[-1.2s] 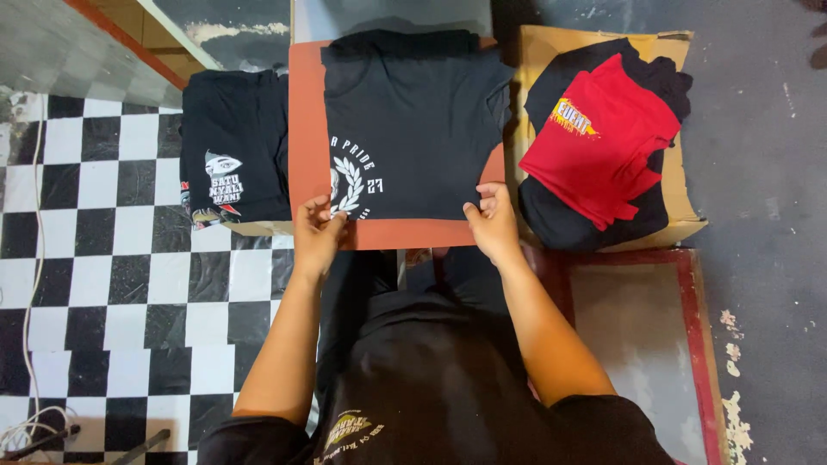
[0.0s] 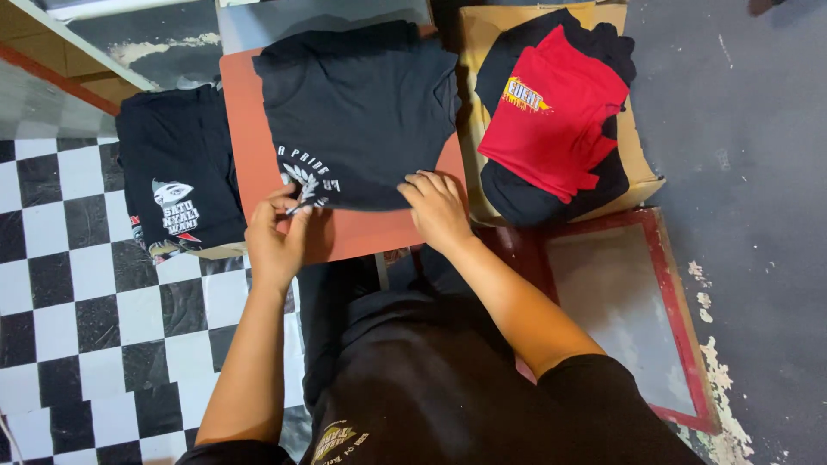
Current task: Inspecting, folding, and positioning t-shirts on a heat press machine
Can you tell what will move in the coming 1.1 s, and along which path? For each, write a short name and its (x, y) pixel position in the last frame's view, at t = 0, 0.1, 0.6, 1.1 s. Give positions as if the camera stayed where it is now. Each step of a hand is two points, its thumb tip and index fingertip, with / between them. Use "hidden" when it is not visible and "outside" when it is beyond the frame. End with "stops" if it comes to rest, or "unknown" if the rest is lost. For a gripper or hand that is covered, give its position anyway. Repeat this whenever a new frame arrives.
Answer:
black t-shirt with white PRIDE 27 wreath print: (358, 116) (358, 116) (362, 126) (369, 134)
left hand: (310, 208)/(296, 206) (301, 200)/(287, 198) (302, 205)/(299, 196) (307, 195)/(305, 184)
right hand: (413, 205)/(398, 185) (419, 191)/(406, 178) (418, 199)/(410, 192) (433, 200)/(428, 194)

